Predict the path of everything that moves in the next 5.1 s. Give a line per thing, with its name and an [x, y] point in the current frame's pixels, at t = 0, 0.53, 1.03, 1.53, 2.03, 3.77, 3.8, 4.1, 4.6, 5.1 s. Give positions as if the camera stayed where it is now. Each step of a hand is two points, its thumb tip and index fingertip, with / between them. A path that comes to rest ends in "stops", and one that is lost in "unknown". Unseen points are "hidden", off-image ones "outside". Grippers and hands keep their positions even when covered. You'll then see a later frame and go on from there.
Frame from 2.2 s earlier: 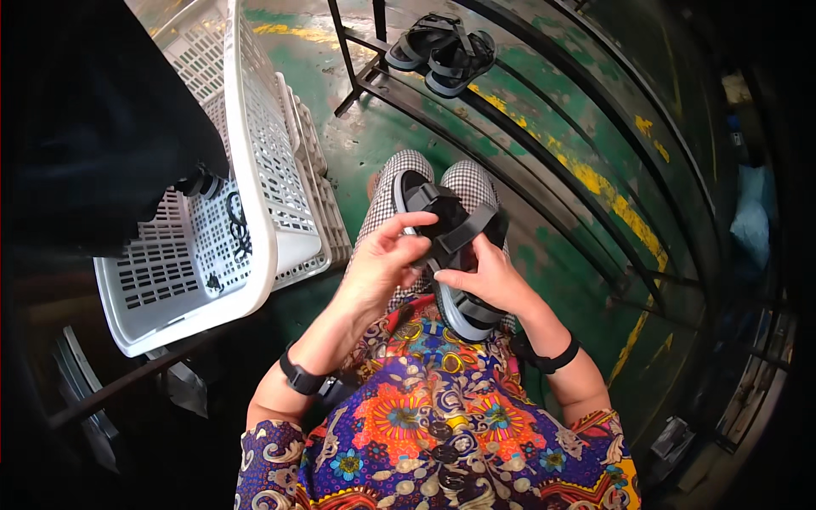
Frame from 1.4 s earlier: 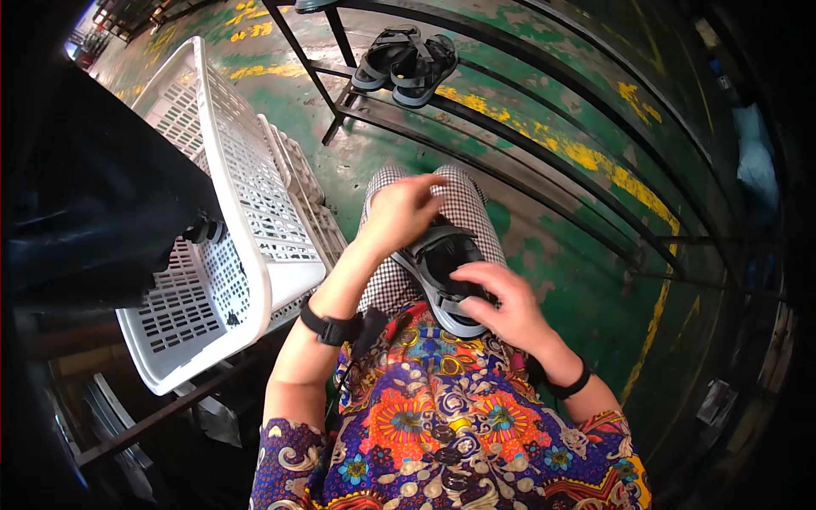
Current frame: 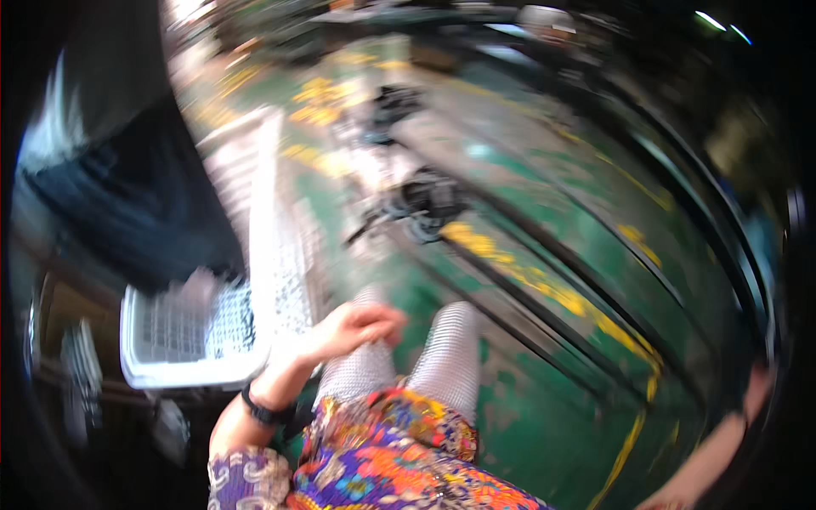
black sandal with grey straps: hidden [214, 271] [216, 261] [218, 282] [295, 295] [403, 360] [402, 365] [410, 361] [391, 350] [420, 355]
left hand: [386, 330]/[398, 323] [218, 261]/[222, 253] [230, 278]/[225, 274] [216, 279]/[216, 284] [332, 380]/[326, 353] [362, 345]/[371, 335] [365, 345]/[369, 338] [354, 359]/[360, 358] [337, 319]/[357, 327] [406, 351]/[411, 341]
right hand: [772, 359]/[771, 347] [691, 389]/[682, 396] [553, 350]/[552, 355] [386, 311]/[382, 306] [324, 345]/[336, 310] [428, 384]/[433, 364] [427, 385]/[433, 366] [444, 390]/[450, 364] [376, 332]/[387, 338] [414, 321]/[424, 332]

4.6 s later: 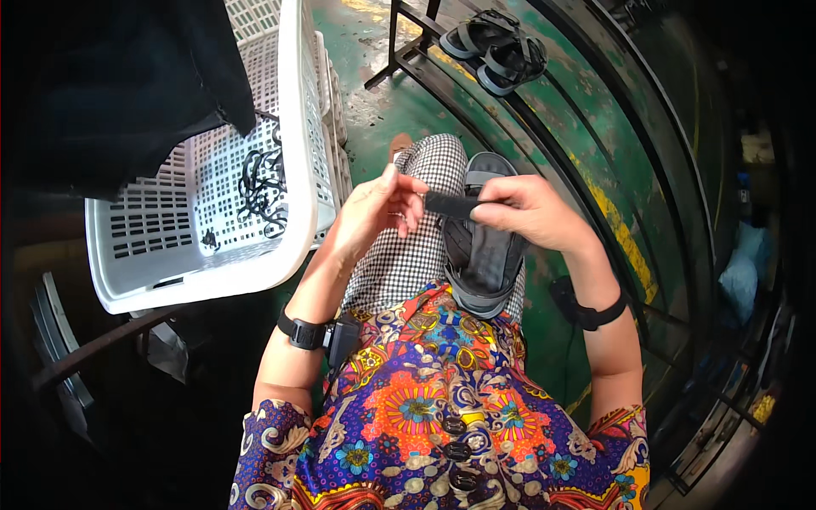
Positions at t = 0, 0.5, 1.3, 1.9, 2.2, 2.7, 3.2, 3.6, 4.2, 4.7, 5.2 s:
black sandal with grey straps: [486, 237] [497, 240] [523, 251] [515, 260] [512, 266] [471, 261] [486, 261] [490, 257] [566, 213] [571, 214] [573, 206]
left hand: [408, 184]/[430, 196] [488, 236]/[488, 220] [513, 278]/[520, 247] [500, 277]/[505, 253] [478, 266]/[492, 234] [341, 234]/[345, 218] [451, 251]/[456, 241] [460, 212]/[475, 198] [522, 309]/[535, 235] [520, 318]/[533, 257] [515, 316]/[526, 252]
right hand: [478, 213]/[486, 221] [520, 201]/[528, 218] [535, 253]/[547, 269] [506, 267]/[512, 269] [505, 285]/[515, 225] [491, 293]/[477, 270] [500, 306]/[498, 261] [515, 295]/[504, 261] [544, 237]/[525, 213] [548, 227]/[527, 199] [542, 247]/[522, 223]

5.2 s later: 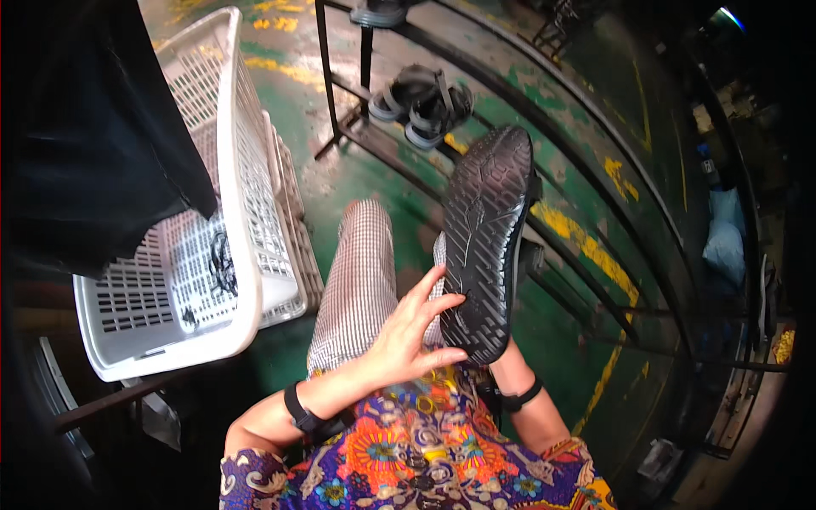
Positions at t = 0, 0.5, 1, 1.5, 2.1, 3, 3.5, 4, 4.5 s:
black sandal with grey straps: [487, 242] [528, 150] [463, 28] [449, 10] stops
black sandal with grey straps: [383, 11] [383, 11] [383, 11] outside outside stops
black sandal with grey straps: hidden hidden outside outside outside outside outside [557, 42] [544, 46]
left hand: [461, 354]/[457, 294] [441, 314]/[440, 266] [285, 312]/[289, 276] [261, 287]/[258, 258] [257, 285]/[259, 263] [269, 266]/[269, 250] [264, 273]/[266, 260] stops
right hand: [478, 286]/[457, 267] [521, 213]/[522, 191] [488, 42]/[489, 42] [377, 51]/[369, 40] [421, 72]/[419, 51] outside [504, 5]/outside [513, 104]/[498, 49] [511, 120]/[487, 64]

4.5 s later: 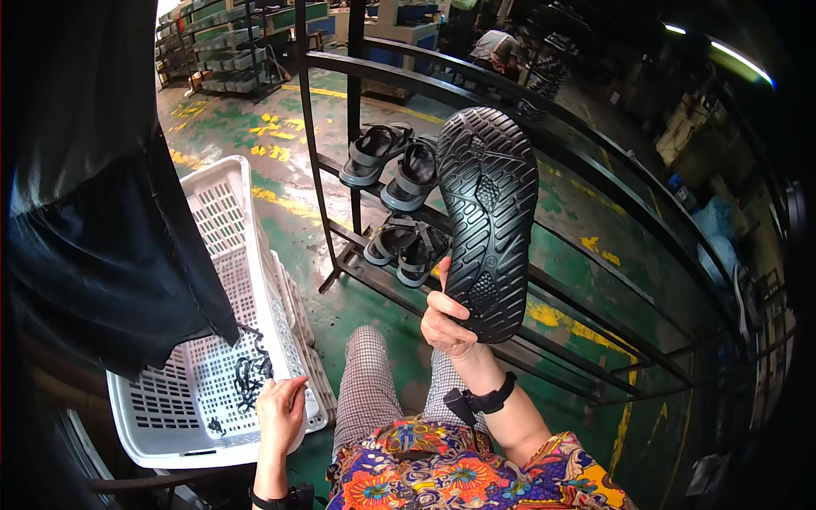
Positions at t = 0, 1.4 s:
black sandal with grey straps: [486, 223] [737, 293]
left hand: [300, 394]/[302, 386] [258, 361]/[263, 350]
right hand: [466, 289]/[446, 256] [743, 329]/[734, 328]

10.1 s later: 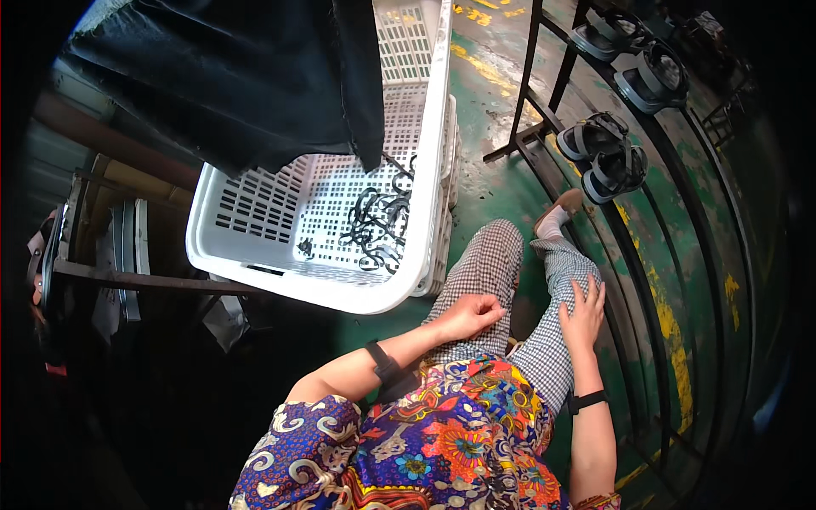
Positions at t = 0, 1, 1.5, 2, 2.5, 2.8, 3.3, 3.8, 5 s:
left hand: [503, 311]/[494, 321] [419, 312]/[423, 287] [410, 320]/[421, 299] [410, 325]/[421, 303] [408, 311]/[419, 292] [403, 308]/[416, 291] [410, 287]/[409, 249] [431, 271]/[437, 225] [401, 259]/[423, 221]
right hand: [565, 308]/[575, 287] [575, 315]/[582, 293] [568, 344]/[576, 324] [572, 345]/[577, 343] [550, 355]/[553, 351] [548, 337]/[551, 328] [729, 289]/[736, 281] [721, 291]/[708, 310] [729, 307]/[727, 301]

